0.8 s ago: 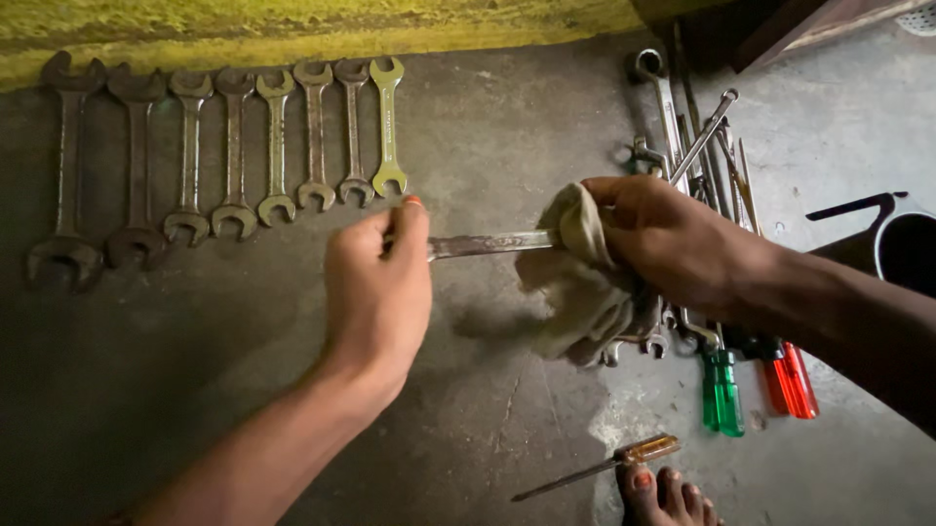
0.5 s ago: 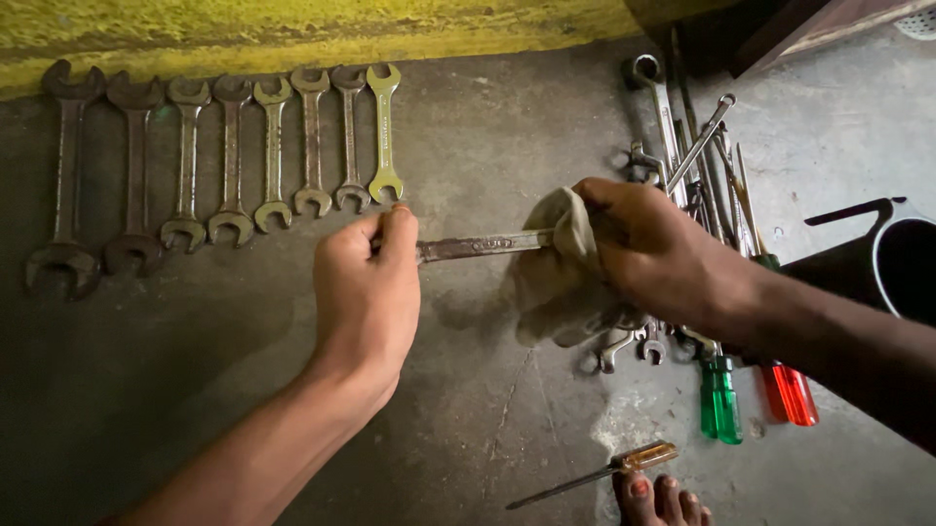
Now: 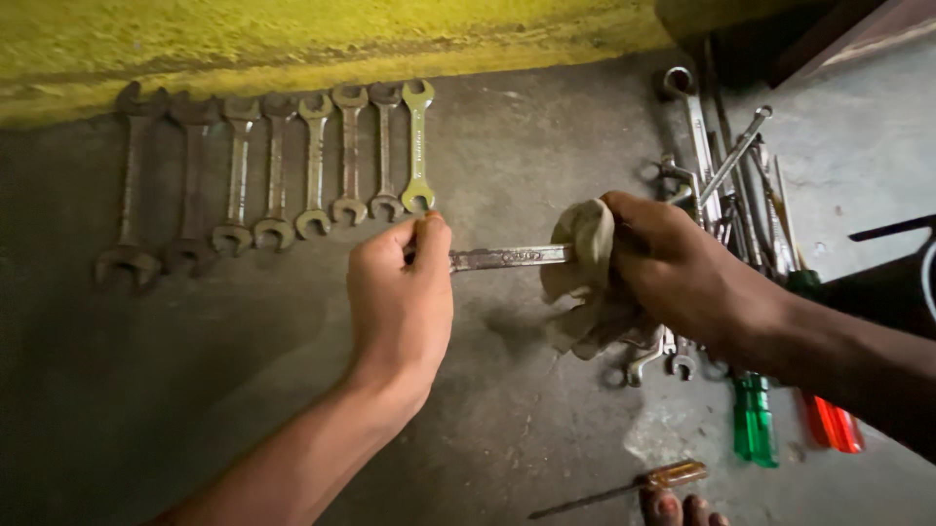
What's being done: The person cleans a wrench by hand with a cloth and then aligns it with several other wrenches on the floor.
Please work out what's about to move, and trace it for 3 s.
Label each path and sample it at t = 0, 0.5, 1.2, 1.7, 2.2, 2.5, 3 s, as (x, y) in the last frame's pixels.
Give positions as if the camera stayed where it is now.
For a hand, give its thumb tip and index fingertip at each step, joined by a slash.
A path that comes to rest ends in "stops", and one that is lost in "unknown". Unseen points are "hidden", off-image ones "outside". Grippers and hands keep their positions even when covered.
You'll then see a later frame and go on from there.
silver steel wrench: (507, 257) (475, 265) (486, 259) (477, 254) (478, 245) (466, 239) (469, 227)
dirty beige cloth: (586, 278) (574, 299) (580, 303) (554, 282) (577, 292) (544, 273) (564, 263)
left hand: (435, 218)/(437, 274) (399, 235)/(396, 294) (410, 224)/(412, 286) (397, 208)/(402, 270) (395, 198)/(401, 264) (385, 188)/(387, 250) (377, 180)/(391, 249)
right hand: (595, 241)/(562, 250) (546, 236)/(542, 270) (547, 233)/(512, 252) (570, 270)/(541, 260) (549, 199)/(561, 271) (555, 232)/(526, 242) (556, 183)/(544, 228)

